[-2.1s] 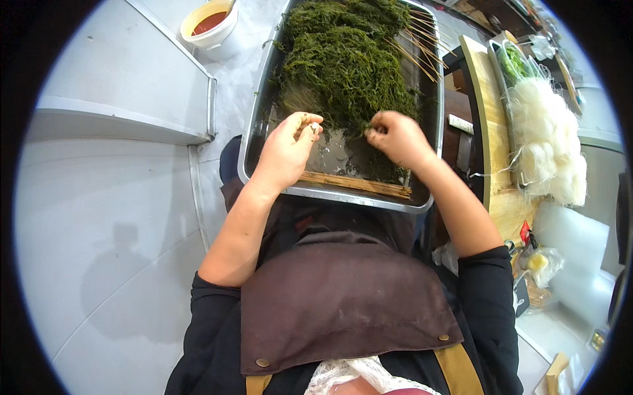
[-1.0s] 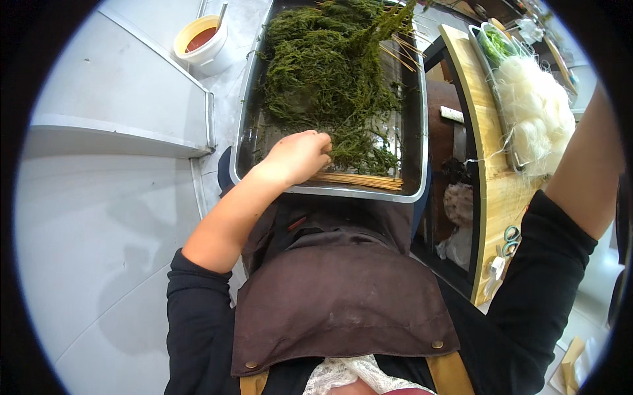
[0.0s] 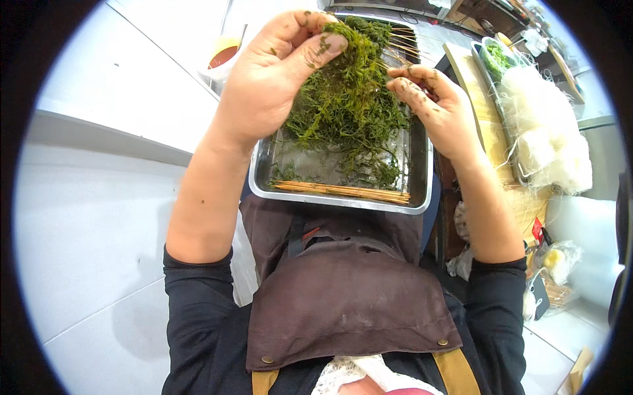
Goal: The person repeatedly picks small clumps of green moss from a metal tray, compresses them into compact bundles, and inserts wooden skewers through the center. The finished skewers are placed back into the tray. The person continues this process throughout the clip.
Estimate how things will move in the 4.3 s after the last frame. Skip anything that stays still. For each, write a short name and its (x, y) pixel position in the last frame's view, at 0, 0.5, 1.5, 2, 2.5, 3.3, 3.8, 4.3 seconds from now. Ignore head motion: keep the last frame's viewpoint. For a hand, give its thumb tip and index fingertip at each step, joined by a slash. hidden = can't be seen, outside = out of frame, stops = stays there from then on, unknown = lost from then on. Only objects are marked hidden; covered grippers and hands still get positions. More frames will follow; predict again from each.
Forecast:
green moss clump: (356, 61) (358, 75) (339, 91) (255, 43) (300, 57) (351, 79) (351, 111) (365, 119)
left hand: (334, 34)/(342, 21) (336, 71)/(342, 59) (334, 84)/(348, 83) outside unknown
right hand: (392, 90)/(391, 78) (372, 89)/(376, 80) (381, 89)/(379, 77) (387, 178)/(390, 167) (415, 137)/(415, 131) (365, 93)/(367, 77) (346, 128)/(349, 108) (351, 130)/(344, 128)

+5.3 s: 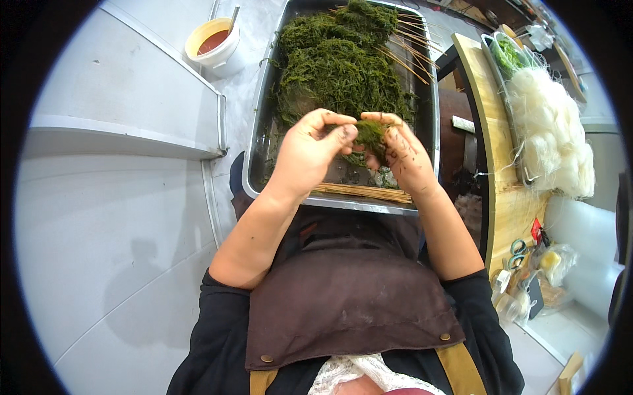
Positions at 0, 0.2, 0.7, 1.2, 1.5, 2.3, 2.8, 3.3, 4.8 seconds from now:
green moss clump: (369, 135) (344, 115) (355, 132) (357, 136) (369, 157) (364, 138) (370, 163) (354, 141) (358, 134)
left hand: (351, 130)/(351, 123) (333, 113)/(333, 106) (339, 136)/(341, 128) (340, 141)/(343, 131) (347, 149)/(353, 143) (343, 150)/(347, 144) (345, 161)/(347, 156) (337, 151)/(332, 145) (338, 146)/(335, 140)
right hand: (380, 130)/(368, 123) (349, 155)/(349, 154) (356, 158)/(361, 154) (357, 161)/(363, 158) (365, 146)/(359, 138) (360, 156)/(352, 148) (362, 149)/(357, 142) (358, 161)/(360, 156) (355, 161)/(354, 155)

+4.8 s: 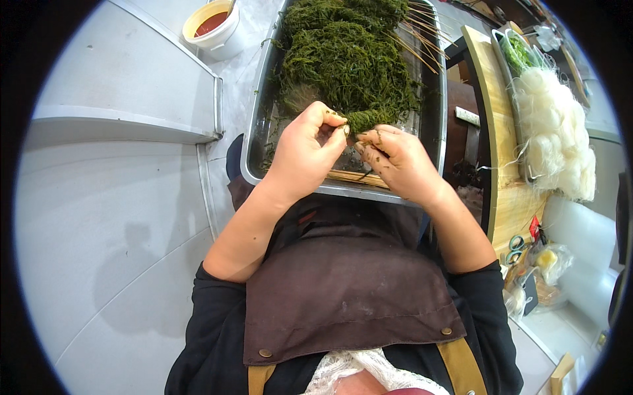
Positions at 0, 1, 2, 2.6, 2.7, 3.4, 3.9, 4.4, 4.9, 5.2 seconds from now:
green moss clump: (366, 120) (381, 160) (379, 138) (363, 135) (367, 133) (372, 121) (342, 120) (305, 105) (275, 89) (277, 90)
left hand: (344, 132)/(341, 126) (351, 158)/(353, 153) (348, 141)/(348, 138) (348, 139)/(347, 135) (349, 144)/(350, 141) (350, 141)/(348, 133) (337, 129)/(347, 117) (299, 114)/(305, 100) (276, 100)/(280, 83) (276, 100)/(281, 84)
right hand: (361, 149)/(361, 142) (374, 141)/(369, 134) (371, 146)/(361, 141) (373, 139)/(370, 131) (371, 137)/(369, 130) (376, 127)/(378, 112) (369, 147)/(368, 142) (368, 177)/(370, 171) (367, 159)/(362, 151) (369, 162)/(362, 155)

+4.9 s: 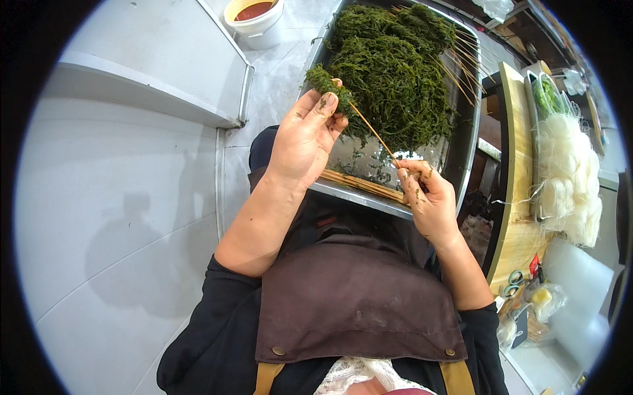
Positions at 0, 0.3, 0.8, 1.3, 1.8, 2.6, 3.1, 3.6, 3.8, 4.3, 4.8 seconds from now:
green moss clump: (329, 89) (331, 90) (338, 95) (341, 101) (365, 118) (400, 190) stops
wooden skewer: (380, 140) (379, 144) (379, 144) (375, 138) (376, 131) (412, 197) stops
green moss clump: hidden hidden hidden hidden hidden (413, 133) (478, 68) (541, 50) (497, 49) (467, 96) (404, 83)
left hand: (326, 100)/(332, 84) (326, 100)/(333, 85) (344, 111)/(343, 94) (336, 100)/(347, 88) (363, 114)/(373, 108) (394, 183)/(395, 173) (380, 170)/(382, 163) (362, 132)/(369, 129) (373, 67)/(373, 35) (449, 110)/(450, 90) (388, 68)/(411, 61)
right hand: (400, 175)/(395, 166) (400, 178)/(394, 170) (402, 173)/(398, 168) (397, 166)/(393, 162) (386, 153)/(381, 149) (415, 148)/(421, 130) (518, 63)/(512, 51) unknown

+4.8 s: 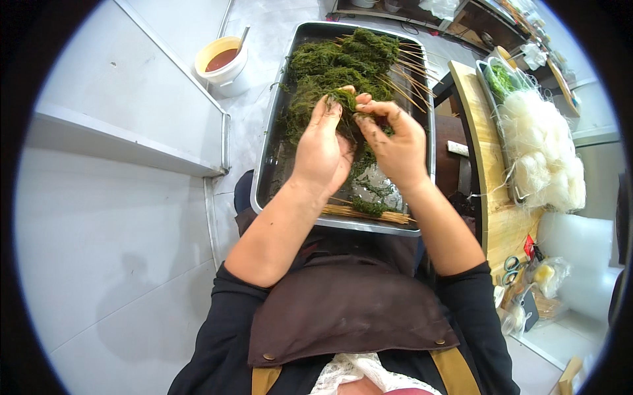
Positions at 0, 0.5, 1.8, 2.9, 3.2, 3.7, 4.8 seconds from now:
green moss clump: (346, 111) (345, 128) (371, 150) (360, 165) (345, 138) (350, 109) (359, 60)
left hand: (329, 101)/(349, 89) (321, 107)/(336, 103) (350, 151)/(353, 143) (342, 168)/(343, 162) (335, 149)/(332, 139) (332, 109)/(334, 100) (316, 48)/(340, 40)
right hand: (360, 120)/(362, 109) (346, 149)/(351, 115) (358, 149)/(360, 143) (350, 157)/(341, 146) (349, 160)/(351, 152) (362, 127)/(355, 121) (372, 103)/(374, 96)

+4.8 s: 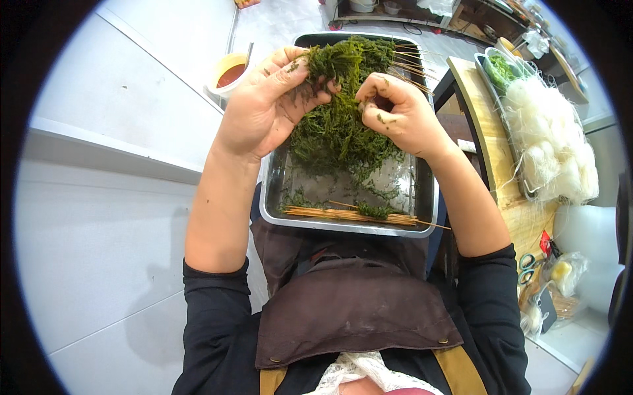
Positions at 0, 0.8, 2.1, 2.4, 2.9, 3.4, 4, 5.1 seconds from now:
green moss clump: (338, 69) (348, 95) (362, 159) (349, 152) (365, 172) (346, 162) (358, 159) (328, 158)
left hand: (293, 66)/(315, 54) (314, 101)/(326, 87) (337, 165)/(337, 161) (328, 167)/(322, 160) (338, 175)/(339, 172) (331, 170)/(332, 164) (350, 173)/(343, 166) (320, 164)/(329, 150)
right hand: (360, 108)/(362, 102) (359, 136)/(354, 108) (360, 161)/(348, 155) (349, 178)/(345, 172) (359, 171)/(352, 166) (353, 175)/(355, 168) (364, 155)/(362, 145) (395, 213)/(398, 205)

